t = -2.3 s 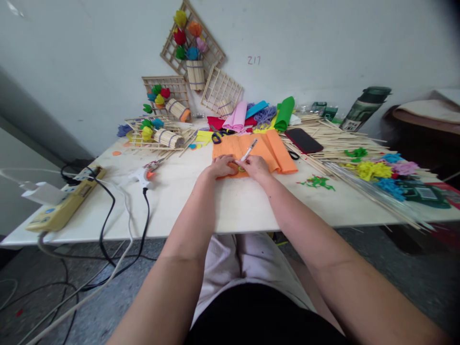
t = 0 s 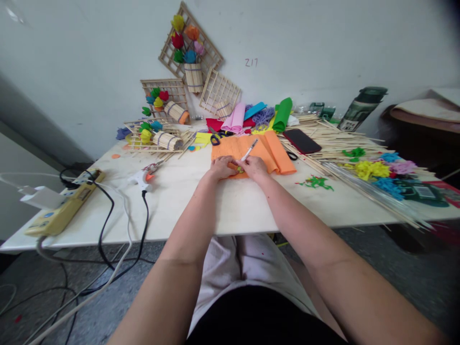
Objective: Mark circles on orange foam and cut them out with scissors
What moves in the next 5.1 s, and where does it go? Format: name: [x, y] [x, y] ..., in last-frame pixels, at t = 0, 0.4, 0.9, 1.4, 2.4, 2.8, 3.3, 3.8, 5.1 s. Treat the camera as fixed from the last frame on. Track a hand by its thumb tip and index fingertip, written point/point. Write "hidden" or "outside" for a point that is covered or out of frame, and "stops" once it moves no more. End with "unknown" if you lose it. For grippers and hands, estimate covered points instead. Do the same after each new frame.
white pen: [249, 151] [251, 151] [252, 151] [253, 151] [258, 146] [256, 152] [257, 157] [265, 153] [256, 160]
small yellow circle template: [240, 170] [240, 170] [241, 170] [241, 170] [240, 169] [239, 169] [242, 163] [250, 162] [248, 168]
left hand: [237, 172]/[237, 166] [237, 172]/[237, 165] [238, 172]/[237, 165] [239, 171]/[239, 167] [241, 170]/[237, 165] [240, 170]/[235, 168] [240, 161]/[238, 162] [245, 173]/[240, 160] [247, 175]/[244, 161]
right hand: [236, 160]/[240, 165] [238, 161]/[241, 165] [238, 161]/[241, 164] [240, 161]/[242, 165] [244, 157]/[245, 160] [248, 157]/[245, 156] [244, 159]/[242, 153] [254, 159]/[251, 153] [252, 165]/[248, 161]

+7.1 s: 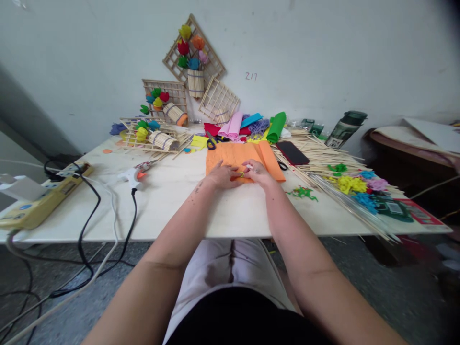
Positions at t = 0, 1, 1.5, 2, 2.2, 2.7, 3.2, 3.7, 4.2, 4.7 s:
white pen: [251, 168] [257, 158] [257, 156] [254, 155] stops
left hand: [243, 183]/[243, 175] [244, 183]/[245, 174] [243, 185]/[244, 176] [242, 185]/[244, 176] [243, 186]/[243, 176] [247, 192]/[244, 176] stops
right hand: [244, 174]/[241, 166] [242, 165]/[241, 166] [243, 163]/[242, 167] [239, 163]/[240, 169] stops

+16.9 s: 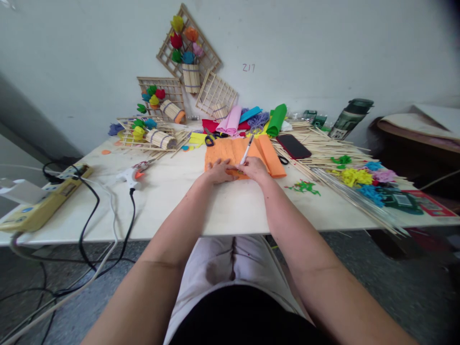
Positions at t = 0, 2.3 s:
white pen: [247, 151] [257, 145]
left hand: [239, 179]/[238, 168] [225, 162]/[220, 148]
right hand: [236, 166]/[238, 167] [241, 156]/[243, 161]

